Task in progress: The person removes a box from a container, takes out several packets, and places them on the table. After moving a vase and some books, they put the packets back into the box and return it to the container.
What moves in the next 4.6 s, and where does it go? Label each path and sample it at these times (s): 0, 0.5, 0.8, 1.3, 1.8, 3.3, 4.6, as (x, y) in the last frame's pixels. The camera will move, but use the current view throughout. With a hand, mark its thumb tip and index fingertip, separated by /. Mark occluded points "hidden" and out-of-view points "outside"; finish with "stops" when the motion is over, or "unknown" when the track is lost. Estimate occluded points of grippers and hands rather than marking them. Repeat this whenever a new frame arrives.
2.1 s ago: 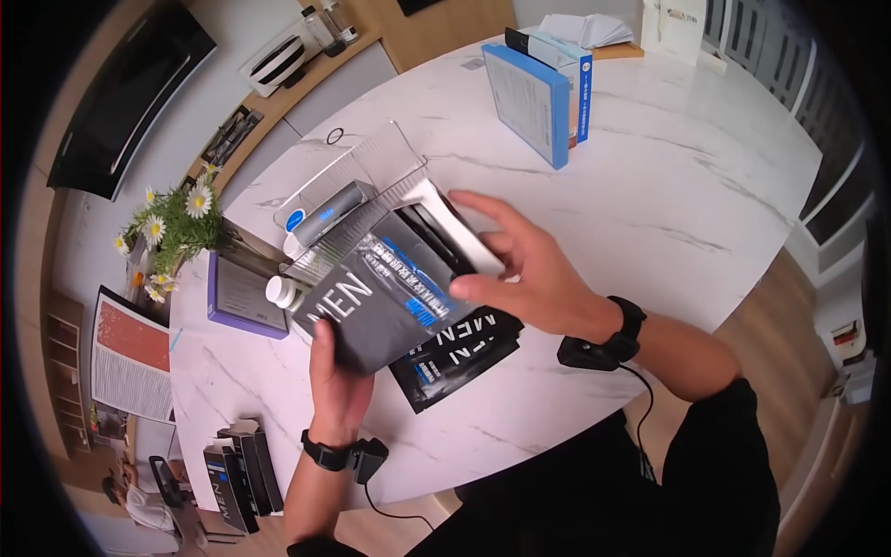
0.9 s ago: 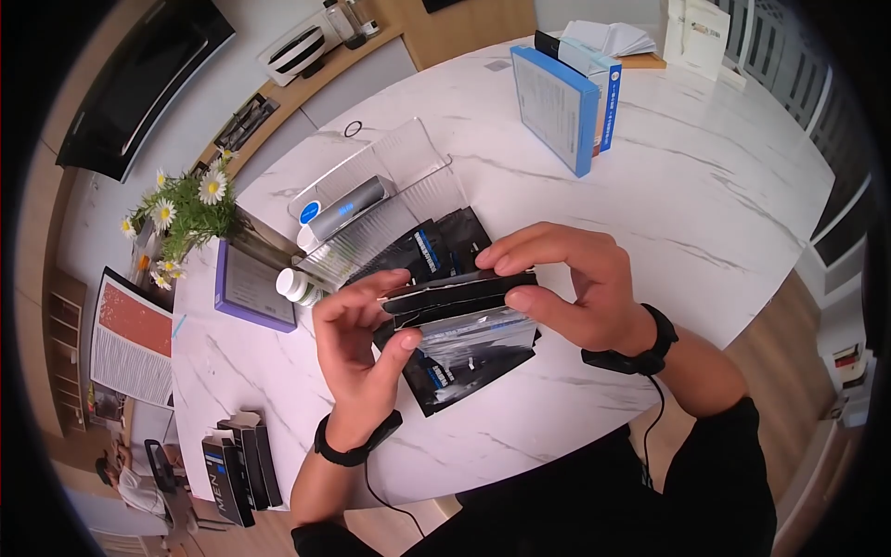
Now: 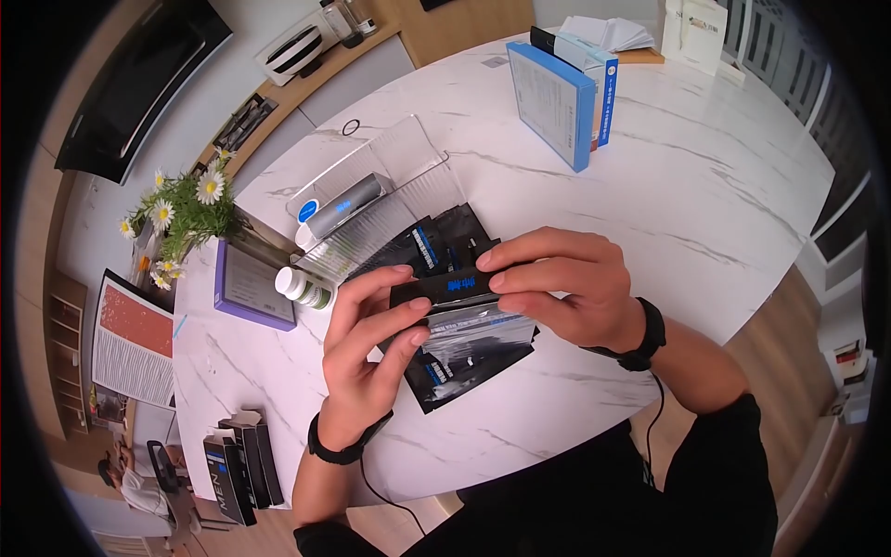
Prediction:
black MEN box: (457, 306) (466, 310) (311, 205) (309, 134) (330, 162) (343, 164) (343, 158)
left hand: (425, 331)/(424, 308) (435, 341)/(392, 263) (234, 247)/(179, 203) (271, 171)/(239, 143) (304, 184)/(279, 167) (297, 166)/(295, 168) (331, 175)/(312, 135)
right hand: (500, 313)/(502, 291) (538, 314)/(518, 263) (568, 251)/(554, 202) (512, 273)/(505, 255) (502, 283)/(494, 272) (490, 297)/(493, 296) (486, 307)/(488, 302)

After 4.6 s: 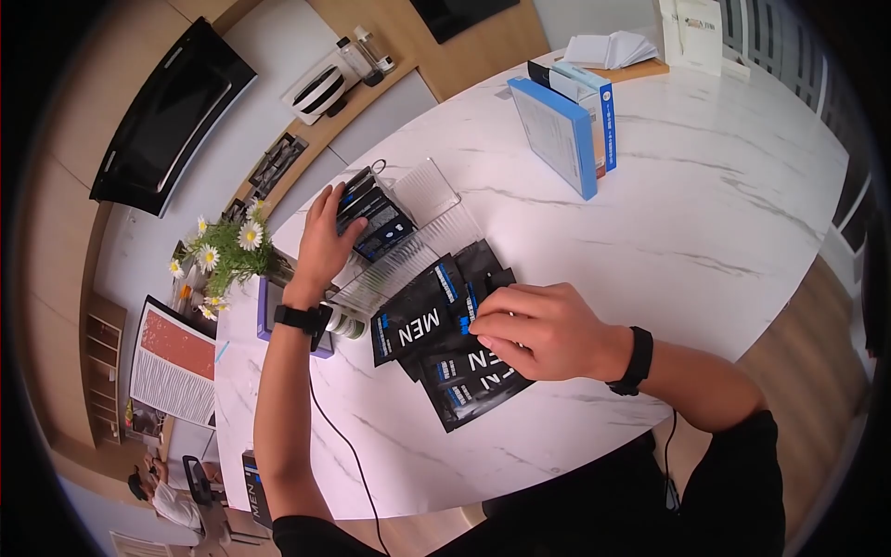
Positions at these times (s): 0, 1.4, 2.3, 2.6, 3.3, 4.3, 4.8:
black MEN box: (256, 490) (256, 490) (256, 488) (243, 473) (423, 419) (432, 420) (409, 382)
black MEN foil packet: (418, 317) (418, 317) (418, 317) (418, 317) (418, 317) (420, 317) (447, 289)
left hand: (358, 220)/(337, 184) (248, 493)/(232, 487) (260, 504)/(233, 488) (224, 494)/(208, 480) (384, 372)/(395, 344) (384, 379)/(403, 368) (342, 356)/(375, 349)
right hand: (487, 337)/(488, 332) (504, 357)/(490, 319) (507, 357)/(493, 322) (508, 357)/(494, 321) (506, 354)/(502, 327) (441, 333)/(423, 286) (466, 287)/(460, 250)

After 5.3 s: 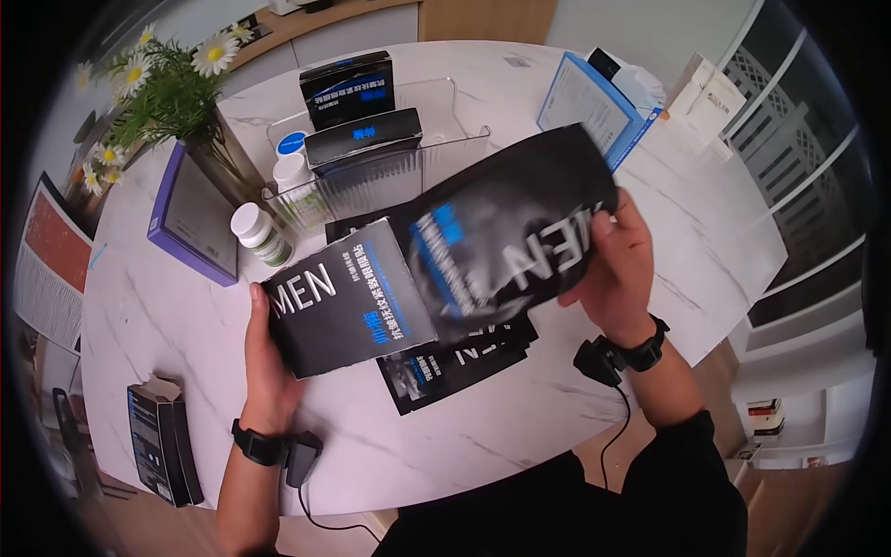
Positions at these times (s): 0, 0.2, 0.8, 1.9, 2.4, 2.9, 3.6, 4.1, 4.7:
black MEN box: (348, 299) (336, 300) (342, 291) (340, 293) (336, 292) (331, 292) (347, 308) (345, 301) (354, 305)
black MEN foil packet: (504, 230) (464, 245) (454, 249) hidden hidden hidden hidden hidden hidden
black MEN foil packet: (477, 295) (477, 295) (477, 295) (477, 295) (499, 244) (585, 173) (548, 242) (535, 245) (479, 289)
right hand: (602, 211)/(574, 200) (551, 222)/(533, 208) (527, 247)/(506, 223) (502, 279)/(510, 226) (538, 225)/(535, 219) (605, 173)/(602, 164) (575, 203)/(562, 199) (562, 212)/(547, 205) (493, 297)/(478, 291)

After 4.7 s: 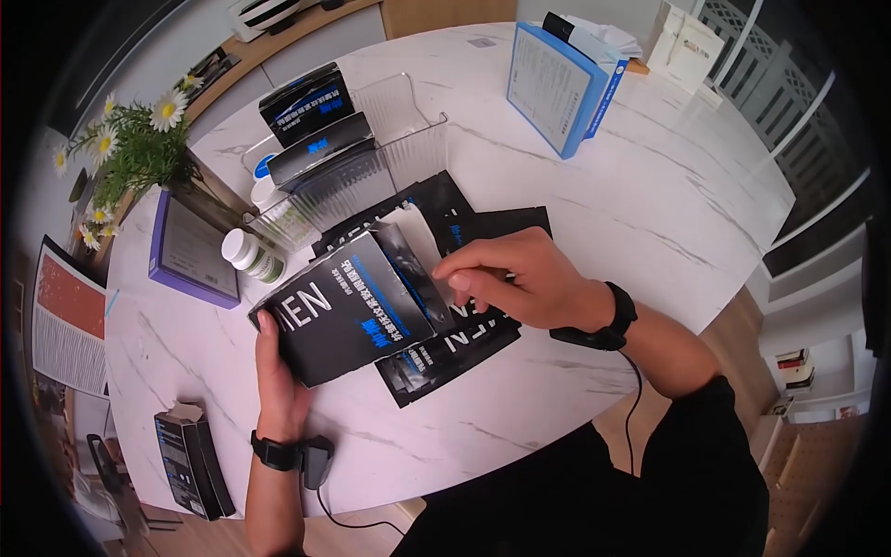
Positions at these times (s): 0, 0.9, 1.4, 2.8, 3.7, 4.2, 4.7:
black MEN box: (345, 308) (342, 303) (364, 342) (356, 324) (357, 322) (375, 343) (373, 363)
black MEN foil packet: (501, 227) (489, 192) (509, 308) (460, 289) hidden hidden hidden
black MEN foil packet: (421, 214) (421, 214) (421, 214) (421, 214) (421, 214) (421, 214) (352, 264)
left hand: (258, 312)/(297, 290) (253, 308)/(293, 287) (279, 310)/(320, 308) (268, 310)/(305, 294) (267, 314)/(308, 295) (302, 314)/(312, 296) (299, 319)/(320, 304)
right hand: (458, 281)/(446, 277) (517, 168)/(519, 170) (483, 268)/(484, 267) (458, 275)/(447, 232) (462, 285)/(465, 285) (474, 233)/(473, 231) (394, 258)/(407, 210)

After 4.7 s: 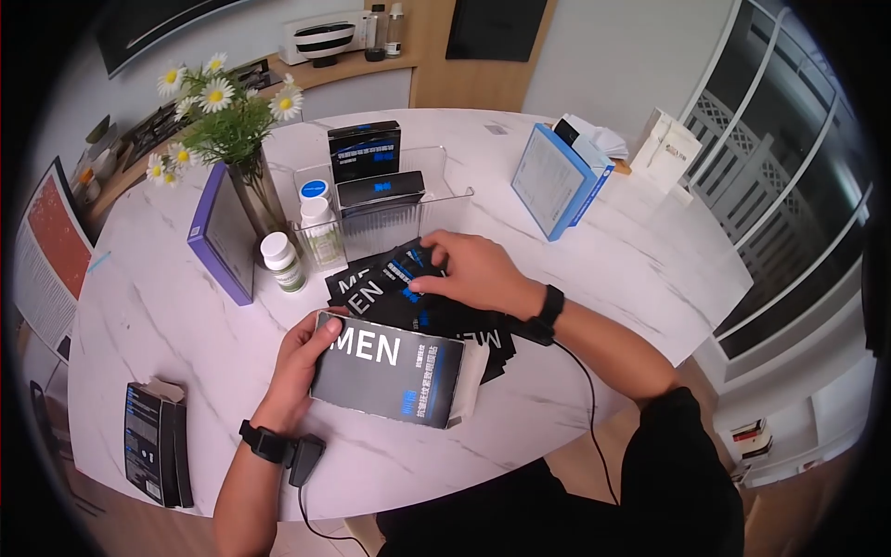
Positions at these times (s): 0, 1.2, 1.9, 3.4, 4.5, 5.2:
black MEN box: (388, 370) (356, 319) (349, 316) (366, 329) stops
black MEN foil packet: (390, 285) (493, 254) hidden hidden hidden hidden
black MEN foil packet: (471, 330) (471, 330) (471, 330) (496, 276) (483, 291) (475, 291)
left hand: (336, 319)/(349, 314) (284, 298)/(315, 291) (277, 298)/(313, 289) (291, 305)/(327, 300) stops
right hand: (420, 289)/(432, 256) (532, 246)/(523, 252) (494, 314)/(515, 304) (541, 250)/(539, 233) (489, 290)/(495, 256) (481, 296)/(483, 269)

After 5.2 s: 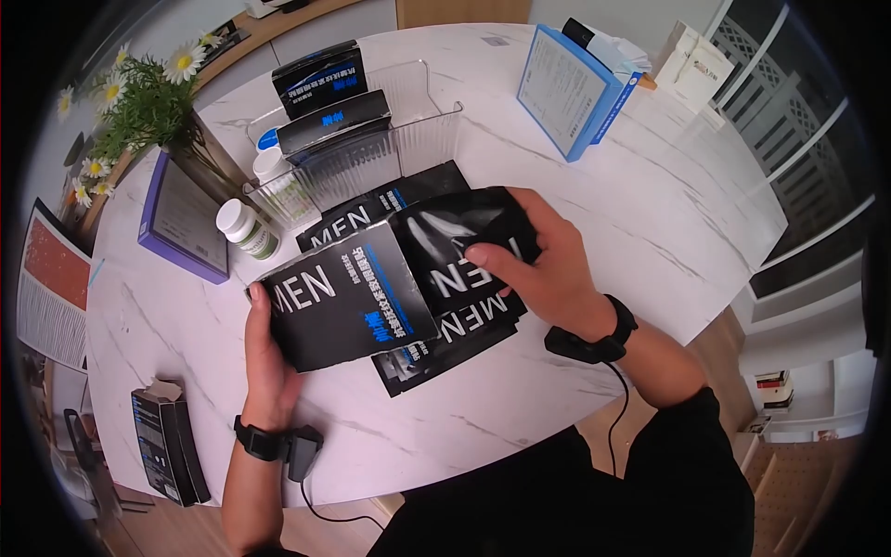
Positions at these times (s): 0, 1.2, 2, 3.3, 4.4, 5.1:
black MEN box: (345, 298) (358, 307) (369, 315) (362, 312) (352, 299) (348, 297)
black MEN foil packet: (459, 248) (447, 286) hidden hidden hidden hidden
black MEN foil packet: (439, 182) (439, 182) (439, 182) (448, 214) (482, 182) (487, 249)
left hand: (252, 285)/(295, 268) (257, 290)/(304, 275) (267, 294)/(308, 277) (270, 287)/(315, 280) (256, 284)/(302, 272) (252, 281)/(299, 271)
right hand: (473, 250)/(477, 209) (465, 269)/(465, 271) (459, 299)/(458, 301) (482, 262)/(471, 208) (539, 174)/(548, 140) (545, 190)/(530, 158)

